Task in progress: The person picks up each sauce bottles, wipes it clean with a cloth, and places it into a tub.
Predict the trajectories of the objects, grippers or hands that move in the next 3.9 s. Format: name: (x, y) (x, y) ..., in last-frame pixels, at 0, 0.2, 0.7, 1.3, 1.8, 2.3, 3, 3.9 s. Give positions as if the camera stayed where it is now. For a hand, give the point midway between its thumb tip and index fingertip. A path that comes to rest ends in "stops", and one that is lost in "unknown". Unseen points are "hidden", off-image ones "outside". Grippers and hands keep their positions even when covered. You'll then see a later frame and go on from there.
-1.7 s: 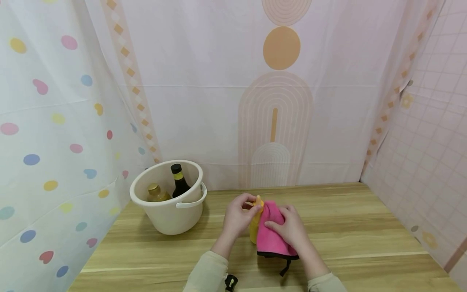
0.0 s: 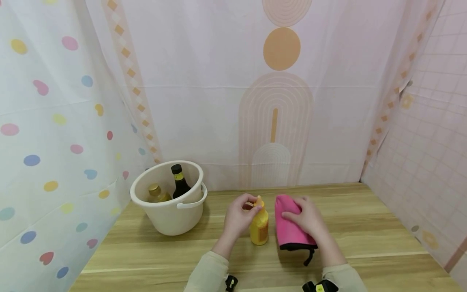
pink cloth with black trim: (290, 225) (285, 217) (273, 224) (275, 231) (276, 235) (276, 237) (278, 249) (293, 236)
right hand: (274, 205) (270, 197) (257, 206) (258, 213) (259, 216) (261, 219) (261, 229) (279, 215)

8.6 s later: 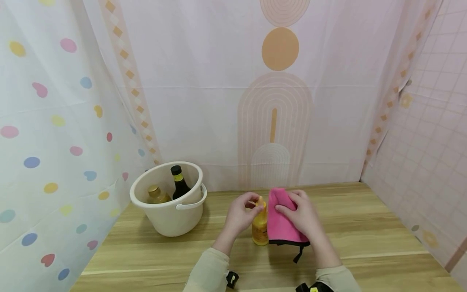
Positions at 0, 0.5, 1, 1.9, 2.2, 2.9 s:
pink cloth with black trim: (284, 219) (274, 227) (276, 231) (279, 236) (279, 238) (281, 247)
right hand: (268, 199) (258, 209) (259, 212) (263, 218) (263, 219) (262, 231)

